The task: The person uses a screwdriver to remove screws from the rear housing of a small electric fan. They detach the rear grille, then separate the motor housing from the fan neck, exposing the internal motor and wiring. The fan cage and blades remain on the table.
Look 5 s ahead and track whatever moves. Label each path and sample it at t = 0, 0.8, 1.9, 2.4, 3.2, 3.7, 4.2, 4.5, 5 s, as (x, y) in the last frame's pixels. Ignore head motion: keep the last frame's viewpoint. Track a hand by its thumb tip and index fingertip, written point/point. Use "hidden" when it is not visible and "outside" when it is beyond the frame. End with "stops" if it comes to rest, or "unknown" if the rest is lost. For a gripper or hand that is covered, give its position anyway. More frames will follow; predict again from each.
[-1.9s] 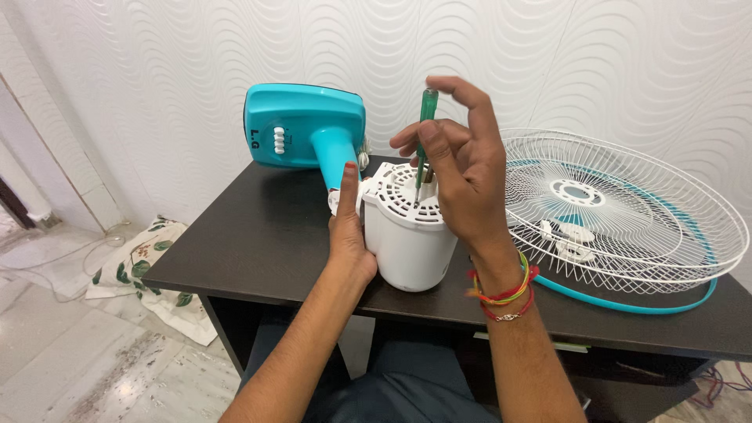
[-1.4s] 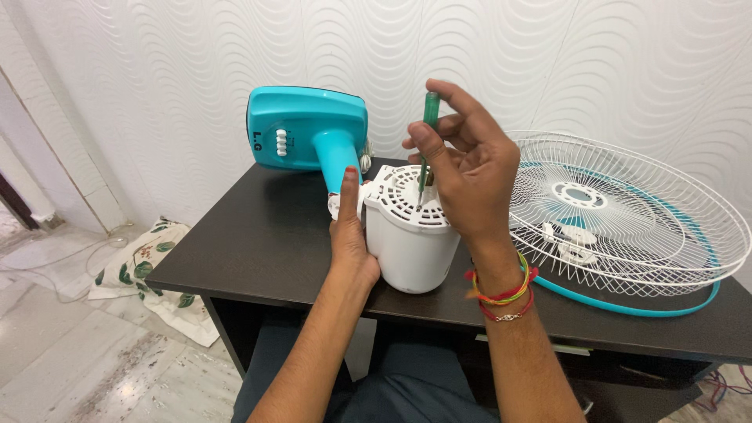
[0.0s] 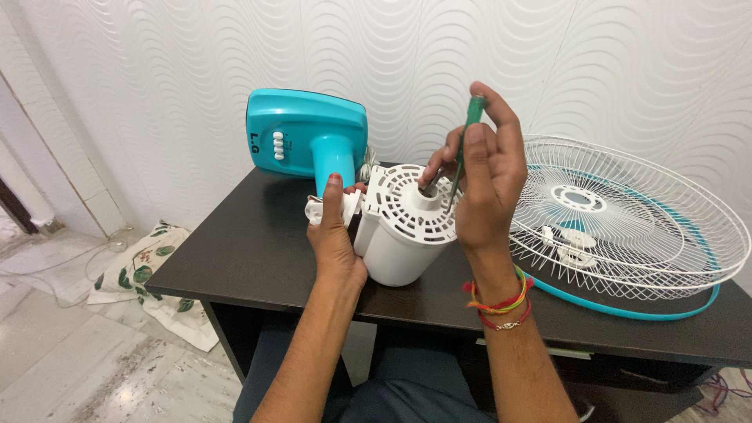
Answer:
green-handled screwdriver: (465, 147) hidden (477, 278) (477, 281) (464, 264) (454, 264) (491, 271) (492, 278) (457, 297)
white fan motor housing: (405, 227) (411, 227) (425, 240) (420, 247) (416, 234) (406, 232) (406, 229) (407, 230) (409, 221)
left hand: (339, 181)/(347, 188) (344, 179)/(351, 187) (315, 188)/(351, 202) (338, 208)/(352, 206) (339, 194)/(357, 209) (347, 232)/(325, 236) (360, 264)/(352, 261) (392, 265)/(373, 213) (394, 248)/(385, 208)
right hand: (471, 129)/(471, 88) (492, 180)/(493, 177) (430, 267)/(460, 219) (419, 290)/(451, 224) (424, 275)/(448, 215) (418, 272)/(444, 219) (472, 259)/(473, 244) (480, 267)/(478, 260) (463, 310)/(479, 291)

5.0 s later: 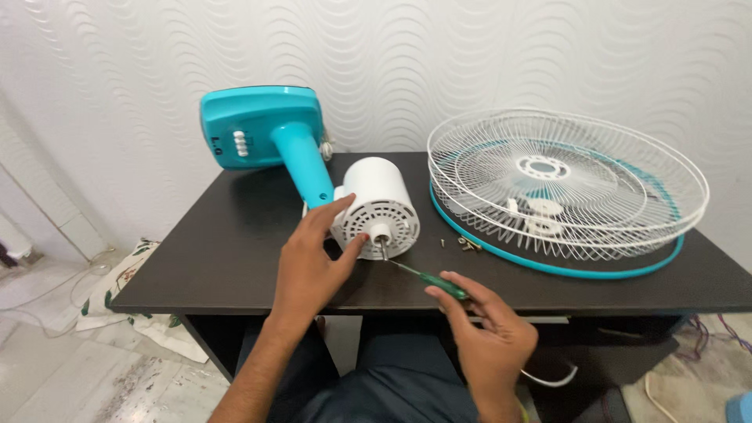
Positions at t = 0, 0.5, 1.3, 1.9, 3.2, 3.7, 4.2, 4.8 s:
green-handled screwdriver: (430, 280) (407, 271) (408, 278) (405, 282) (404, 267) (398, 278) (393, 280) (408, 274)
left hand: (363, 237)/(350, 197) (364, 241)/(346, 200) (367, 243)/(351, 201) (377, 260)/(364, 192) (384, 255)/(393, 233) (381, 254)/(391, 235) (379, 255)/(390, 234) (381, 250)/(398, 245)
right hand: (437, 292)/(451, 272) (413, 296)/(422, 289) (411, 300)/(421, 294) (406, 304)/(419, 297) (404, 305)/(405, 279) (393, 310)/(401, 304) (379, 320)/(387, 297) (410, 304)/(410, 288)

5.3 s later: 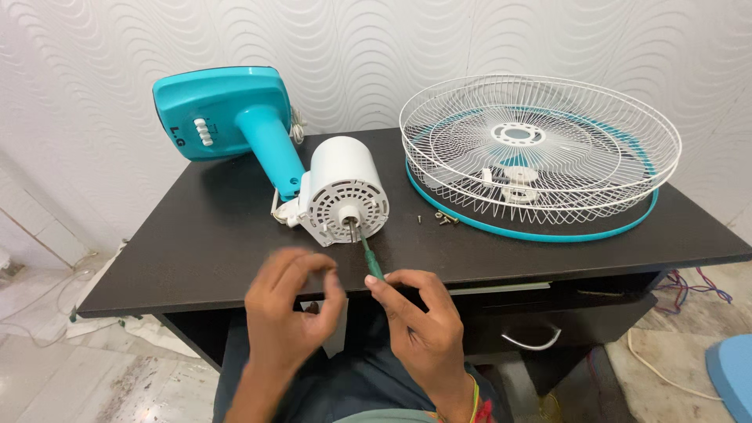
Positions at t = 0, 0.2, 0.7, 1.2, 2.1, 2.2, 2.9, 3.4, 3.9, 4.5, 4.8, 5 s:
left hand: (335, 272)/(327, 259) (362, 267)/(366, 295) (363, 267)/(382, 287) (360, 261)/(386, 281) (356, 262)/(369, 294) (360, 263)/(374, 297) (357, 262)/(379, 292) (360, 263)/(384, 290) (358, 262)/(373, 292) stops
right hand: (382, 296)/(372, 276) (387, 301)/(369, 281) (371, 298)/(379, 285) (369, 293)/(383, 285) (368, 295)/(377, 283) (369, 294)/(374, 280) (362, 303)/(378, 279) (365, 298)/(380, 274) (367, 295)/(371, 275) (355, 299)/(371, 281) (372, 294)/(361, 283) (359, 299)/(373, 274)

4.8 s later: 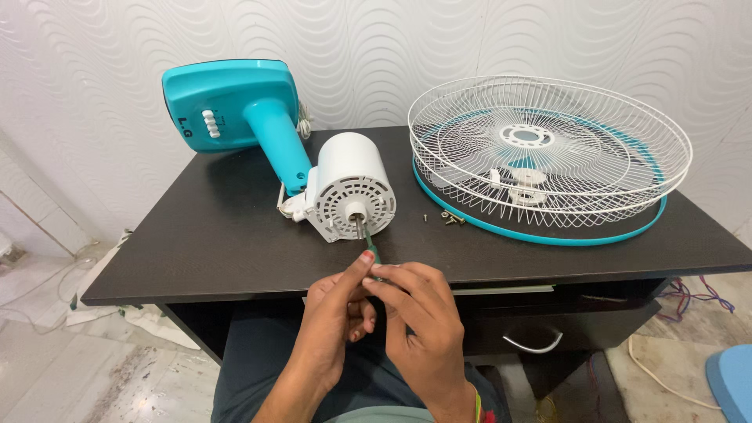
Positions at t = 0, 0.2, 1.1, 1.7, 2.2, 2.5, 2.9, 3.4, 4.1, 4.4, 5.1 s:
green-handled screwdriver: (371, 248) (372, 251) (381, 250) (401, 218) (394, 218) (396, 215) (391, 217) (389, 216) (406, 204) stops
left hand: (364, 257)/(377, 290) (364, 259)/(378, 290) (373, 253)/(390, 280) (354, 234)/(344, 242) (352, 234)/(344, 245) (352, 234)/(343, 246) (352, 236)/(344, 247) (353, 233)/(345, 241) (366, 230)/(354, 235) stops
right hand: (379, 290)/(368, 279) (366, 295)/(381, 270) (387, 277)/(397, 259) (416, 229)/(422, 205) (404, 226)/(406, 206) (410, 222)/(411, 201) (405, 223)/(402, 201) (407, 219)/(403, 200) (410, 205)/(425, 170) (412, 197)/(422, 171) (413, 203)/(421, 179)

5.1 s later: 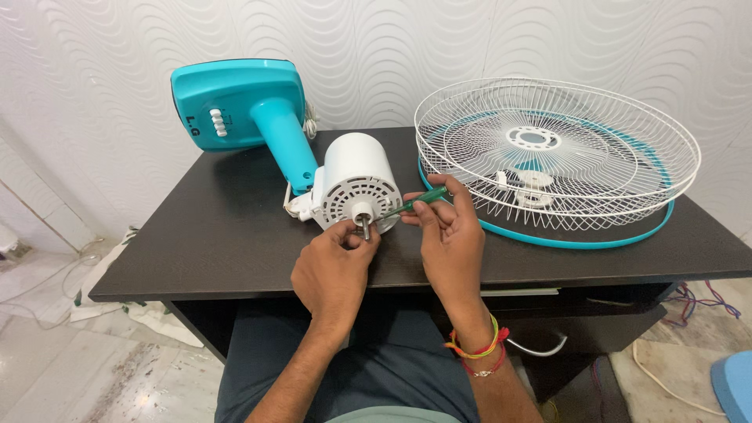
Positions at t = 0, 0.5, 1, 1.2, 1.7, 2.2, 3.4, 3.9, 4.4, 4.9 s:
green-handled screwdriver: (410, 206) (397, 198) (386, 194) (394, 206) (380, 183) (388, 202) (428, 219) (420, 234) (415, 240) (482, 232)
small metal screw: hidden hidden hidden hidden hidden hidden hidden hidden (392, 259) (458, 238)
left hand: (375, 232)/(360, 234) (376, 233)/(363, 234) (375, 233)/(363, 234) (375, 233)/(363, 235) (374, 234)/(360, 233) (375, 233)/(365, 233) (378, 247)/(370, 251) (383, 262)/(377, 264) stops
right hand: (419, 202)/(427, 179) (404, 203)/(403, 164) (382, 200)/(379, 160) (387, 206)/(387, 184) (369, 177)/(373, 135) (382, 198)/(387, 167) (436, 192)/(435, 171) (398, 239)/(405, 246) (395, 252)/(402, 257) (464, 239)/(466, 237)

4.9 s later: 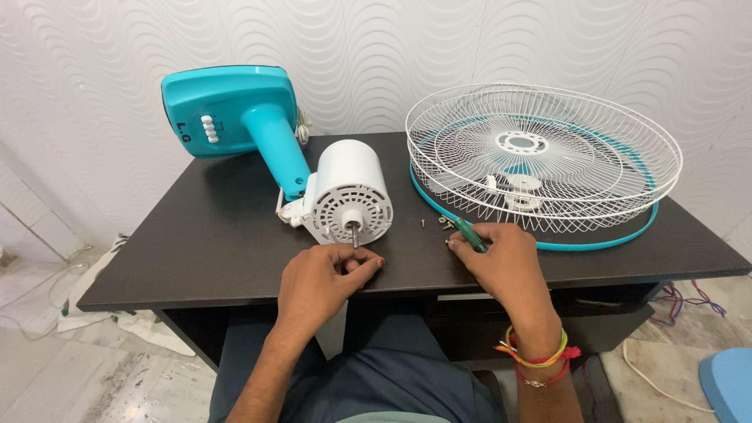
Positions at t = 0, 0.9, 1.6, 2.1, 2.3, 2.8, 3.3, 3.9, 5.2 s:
green-handled screwdriver: (471, 236) (459, 228) (492, 210) (482, 234) (462, 215) (378, 117) (367, 133) (390, 199) (409, 147)
small metal screw: (448, 242) (437, 230) (436, 229) (436, 229) (436, 229) hidden hidden hidden hidden
left hand: (378, 266)/(371, 267) (377, 267)/(370, 267) (317, 236)/(319, 238) (318, 202)/(318, 190) (321, 187)/(334, 181) (325, 162)/(357, 167) (323, 163)/(357, 165) (355, 197)/(361, 173) (359, 198)/(362, 174)
right hand: (454, 243)/(456, 241) (439, 230)/(449, 243) (485, 211)/(469, 214) (475, 209)/(466, 204) (462, 198)/(450, 198) (385, 98)/(391, 68) (371, 115)/(370, 93) (382, 206)/(400, 189) (407, 148)/(442, 104)

